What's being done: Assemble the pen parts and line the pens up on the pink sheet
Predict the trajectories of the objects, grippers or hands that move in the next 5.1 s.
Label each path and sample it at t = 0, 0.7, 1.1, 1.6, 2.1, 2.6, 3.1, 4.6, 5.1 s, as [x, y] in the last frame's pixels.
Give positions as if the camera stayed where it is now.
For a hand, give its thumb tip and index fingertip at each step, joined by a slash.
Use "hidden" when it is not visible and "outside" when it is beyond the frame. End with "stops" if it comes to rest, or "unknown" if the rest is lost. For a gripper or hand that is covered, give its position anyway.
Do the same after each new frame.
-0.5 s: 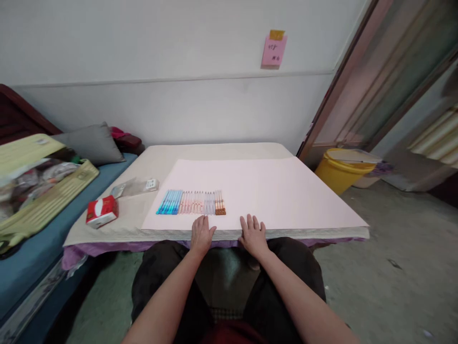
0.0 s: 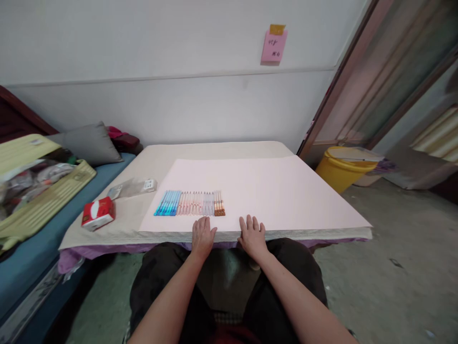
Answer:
left hand: [215, 227]/[209, 217] [217, 226]/[211, 217] [218, 226]/[213, 216] [220, 227]/[215, 216] [220, 228]/[214, 216] [219, 230]/[211, 218] [216, 236]/[211, 220] [217, 248]/[210, 220] [217, 247]/[211, 219]

